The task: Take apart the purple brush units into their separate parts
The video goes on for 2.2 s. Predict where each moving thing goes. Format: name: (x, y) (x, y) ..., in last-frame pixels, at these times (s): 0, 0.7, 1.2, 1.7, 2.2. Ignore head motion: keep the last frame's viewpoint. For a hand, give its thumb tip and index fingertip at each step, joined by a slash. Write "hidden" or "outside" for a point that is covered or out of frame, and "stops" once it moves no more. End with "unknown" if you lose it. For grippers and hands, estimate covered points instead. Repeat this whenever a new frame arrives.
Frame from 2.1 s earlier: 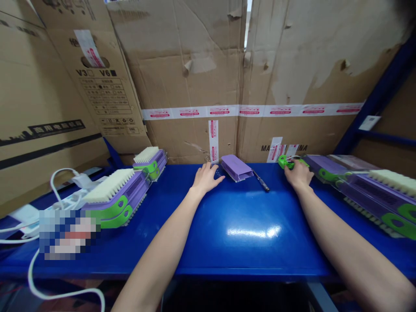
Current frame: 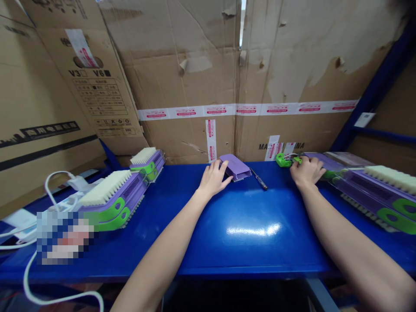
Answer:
purple brush unit: (330, 166) (330, 166) (324, 161) (318, 157) (277, 130)
green end piece with holes: hidden hidden hidden (328, 163) (292, 135)
left hand: (230, 177)/(227, 162) (225, 176)/(223, 164) (226, 177)/(224, 166) (226, 177)/(223, 165) (222, 172)/(220, 159)
right hand: (297, 162)/(300, 159) (299, 154)/(303, 151) unknown

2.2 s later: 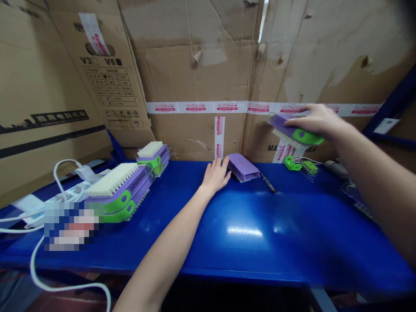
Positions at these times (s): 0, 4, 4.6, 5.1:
purple brush unit: (296, 131) (221, 170) (222, 173) (226, 184)
green end piece with holes: (308, 137) (223, 182) (218, 184) (213, 195)
left hand: (229, 171)/(228, 158) (212, 160)/(209, 161) (216, 164)/(219, 164) (236, 173)/(234, 171)
right hand: (282, 123)/(296, 115) (293, 154)/(300, 151) (250, 180)/(241, 164) (240, 191)/(236, 166)

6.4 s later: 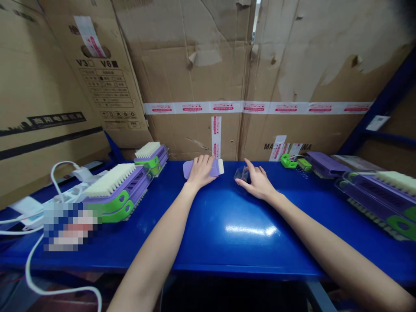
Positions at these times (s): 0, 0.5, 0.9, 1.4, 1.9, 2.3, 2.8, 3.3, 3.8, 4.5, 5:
small screwdriver: hidden hidden (254, 165) (240, 172) (239, 173) (237, 173) (260, 173) hidden hidden hidden hidden
small green and cream brush head: (220, 166) (224, 168) (225, 168) (226, 171) (227, 172) (228, 172) (233, 173) (233, 173) (236, 171) (238, 167) (240, 164)
left hand: (216, 174)/(214, 158) (225, 172)/(218, 160) (226, 173)/(222, 161) (228, 171)/(226, 164) (229, 171)/(227, 165) (232, 171)/(227, 165) (232, 178)/(226, 167) (230, 177)/(231, 166) (236, 183)/(237, 174) (232, 176)/(232, 175) (242, 171)/(243, 165)
right hand: (236, 179)/(244, 158) (255, 171)/(257, 163) (256, 169)/(254, 164) (243, 175)/(239, 173) (241, 176)/(236, 172) (241, 181)/(235, 170) (264, 177)/(262, 172) (242, 175)/(243, 165) (243, 175)/(241, 172) (243, 177)/(242, 171) (243, 177)/(242, 162)

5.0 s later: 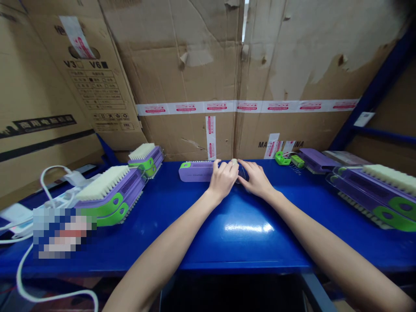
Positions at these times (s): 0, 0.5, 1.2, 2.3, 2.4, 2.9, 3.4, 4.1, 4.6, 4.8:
clear plastic cap: (240, 175) (238, 176) (236, 177) (235, 182) (234, 182) (236, 181) (237, 179) (298, 160) (303, 169) (302, 169)
small green and cream brush head: (235, 163) (242, 167) (236, 173) (235, 180) (234, 182) (237, 180) (237, 178) (298, 159) (303, 167) (302, 168)
left hand: (236, 170)/(238, 164) (236, 168)/(233, 166) (221, 165)/(216, 163) stops
right hand: (238, 176)/(236, 161) (242, 171)/(239, 163) (237, 174)/(232, 170) (234, 177)/(229, 173) (234, 177)/(228, 173) (233, 180)/(233, 172) (235, 181)/(233, 173) (296, 159)/(301, 156) (301, 170)/(305, 166) (298, 170)/(303, 167)

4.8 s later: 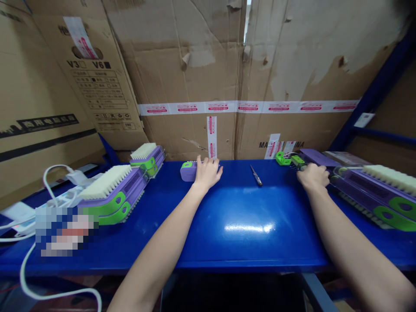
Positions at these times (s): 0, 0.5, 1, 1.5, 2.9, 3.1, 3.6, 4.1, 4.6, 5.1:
purple brush unit: (198, 171) (198, 171) (198, 171) (209, 170) (221, 171) (221, 171) (225, 173) (225, 173) (212, 167) (212, 167)
green end piece with holes: (187, 165) (188, 165) (187, 165) (202, 161) (231, 177) (230, 178) (234, 182) (234, 182) (259, 165) (266, 167)
left hand: (221, 167)/(218, 163) (221, 167)/(218, 163) (221, 167)/(218, 163) (236, 174)/(236, 170) (231, 181)/(229, 163) (227, 182)/(231, 164) (231, 186)/(231, 165) (228, 186)/(229, 166) (221, 179)/(214, 157) (221, 179)/(214, 158)
right hand: (298, 171)/(303, 168) (304, 170)/(307, 167) (301, 167)/(304, 165) (268, 161)/(267, 158) (236, 181)/(234, 163) (233, 182)/(233, 162) (232, 183)/(232, 160) (231, 185)/(229, 164) (253, 169)/(259, 152) (260, 171)/(269, 157)

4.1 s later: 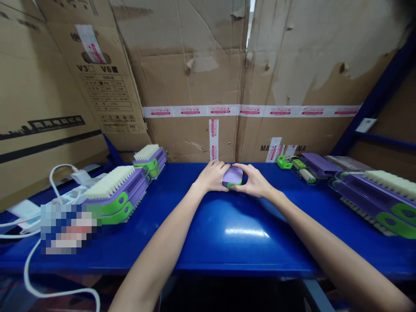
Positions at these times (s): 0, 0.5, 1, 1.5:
purple brush unit: (226, 175) (214, 169) (213, 169) (217, 172)
green end piece with holes: (235, 185) (260, 168) (267, 170) (269, 168)
left hand: (229, 188)/(230, 169) (221, 181)/(215, 160) (222, 181)/(216, 160) (227, 185)/(221, 162)
right hand: (232, 187)/(231, 166) (253, 172)/(260, 155) (261, 174)/(270, 160) (263, 171)/(263, 168)

